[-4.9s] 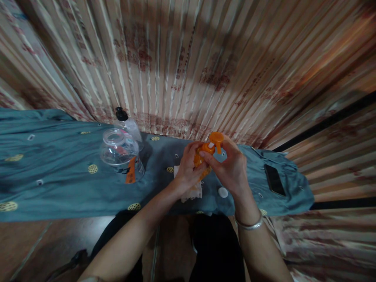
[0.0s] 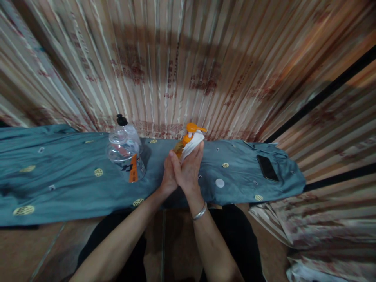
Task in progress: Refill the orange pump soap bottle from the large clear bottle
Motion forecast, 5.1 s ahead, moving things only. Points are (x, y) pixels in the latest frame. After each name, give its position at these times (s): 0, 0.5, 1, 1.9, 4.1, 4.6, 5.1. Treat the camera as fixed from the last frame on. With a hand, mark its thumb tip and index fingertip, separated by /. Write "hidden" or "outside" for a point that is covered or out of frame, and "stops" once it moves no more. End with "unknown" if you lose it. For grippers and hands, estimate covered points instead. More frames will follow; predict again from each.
orange pump soap bottle: (184, 149) (187, 146) (190, 144) (187, 155) (189, 157) stops
white tissue: (193, 145) (196, 146) (191, 152) (198, 143) hidden (197, 173) (195, 177)
right hand: (169, 152)/(199, 139) (176, 154)/(202, 143) (173, 166)/(190, 150) (181, 147)/(189, 134) unknown

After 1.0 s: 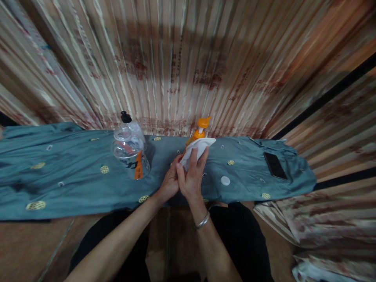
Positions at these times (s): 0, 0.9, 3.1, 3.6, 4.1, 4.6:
orange pump soap bottle: (194, 141) (191, 152) (194, 154) (194, 156) (194, 155) (192, 158)
white tissue: (196, 150) (203, 140) hidden (202, 171) (200, 174) (200, 178)
left hand: (188, 168)/(186, 158) (185, 175)/(184, 155) (183, 162)/(180, 155) (190, 169)/(183, 155) (198, 167)/(190, 151) (197, 162)/(184, 152)
right hand: (177, 164)/(195, 147) (186, 144)/(194, 131) unknown

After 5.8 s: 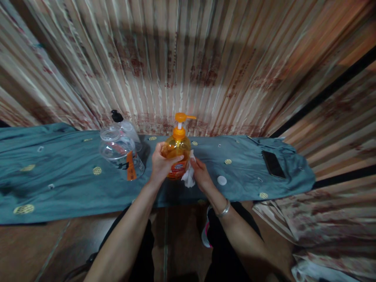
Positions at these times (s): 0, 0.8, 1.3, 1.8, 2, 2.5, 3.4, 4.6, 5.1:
orange pump soap bottle: (176, 153) (180, 154) (169, 153) (160, 150) (158, 149) (181, 144) (214, 132) (208, 137) (208, 137)
white tissue: (189, 174) (191, 169) (187, 180) (190, 175) (181, 175) (185, 179) (185, 179) (178, 176) (175, 175)
left hand: (183, 156)/(167, 146) (186, 159)/(171, 148) (176, 152)/(160, 143) (167, 152)/(149, 142) (166, 151)/(147, 141) (189, 146)/(171, 136) (212, 133)/(208, 129) (162, 184)/(165, 183) (169, 188)/(171, 183)
right hand: (187, 156)/(185, 160) (186, 141)/(180, 149) (182, 157)/(173, 161) (184, 164)/(182, 171) (178, 173)/(178, 167) (172, 172)/(190, 145) (199, 150)/(212, 138) (187, 167)/(186, 164) (178, 178)/(179, 172)

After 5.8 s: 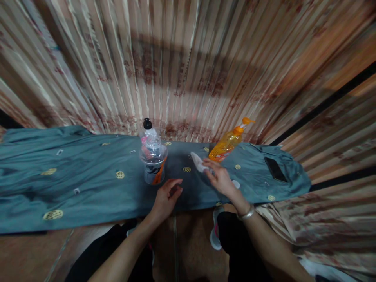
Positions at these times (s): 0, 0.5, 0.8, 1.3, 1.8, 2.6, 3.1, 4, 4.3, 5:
white tissue: (199, 163) (202, 178) stops
small clear bottle with pink label: (151, 137) (151, 137) (149, 139) (178, 140) (188, 170) (197, 178) (191, 176) stops
black bottle cap: (147, 124) (147, 124) (147, 125) (184, 125) (196, 154) (217, 160) (209, 157) (207, 158) (208, 158) (212, 163)
left hand: (184, 187)/(182, 182) (184, 191)/(188, 184) (185, 192)/(190, 185) (187, 190)/(185, 173) (196, 185)/(174, 159) (198, 193)/(190, 169) (190, 189)/(183, 166) (186, 186)/(180, 164) (185, 188)/(180, 164) (183, 187)/(181, 164)
right hand: (203, 171)/(199, 167) (183, 156)/(181, 147) (141, 138)/(147, 120) (172, 137)/(180, 130) (183, 166)/(187, 160) (198, 160)/(194, 161) (199, 163)/(204, 154) (200, 163)/(205, 146) (200, 164)/(203, 147) (202, 164)/(205, 152)

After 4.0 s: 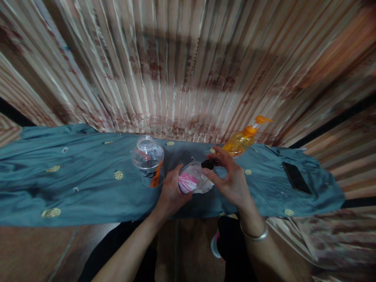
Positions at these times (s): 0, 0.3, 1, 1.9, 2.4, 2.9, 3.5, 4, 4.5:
black bottle cap: (208, 164) (209, 165) (214, 169) (216, 172) (216, 170) (237, 170) (230, 188) (233, 189) (233, 189)
right hand: (201, 169)/(209, 148) (201, 169)/(206, 150) (204, 169)/(209, 155) (206, 171)/(209, 159) (209, 174)/(208, 157) (232, 174)/(229, 157) (223, 188)/(221, 173) (181, 193)/(188, 174) unknown

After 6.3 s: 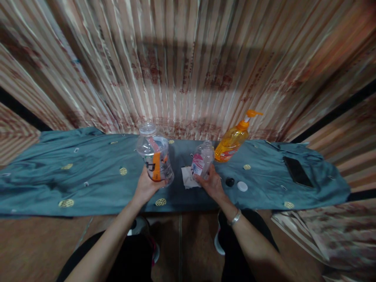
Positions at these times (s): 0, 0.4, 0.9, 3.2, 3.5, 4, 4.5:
small clear bottle with pink label: (201, 160) (204, 155) (208, 150) (204, 158) stops
large clear bottle with orange label: (155, 156) (168, 160) (183, 159) (167, 166) (166, 166) (165, 164) (163, 163)
right hand: (195, 175)/(201, 168) (194, 170)/(201, 166) (191, 163)/(199, 161) (196, 172)/(203, 165) stops

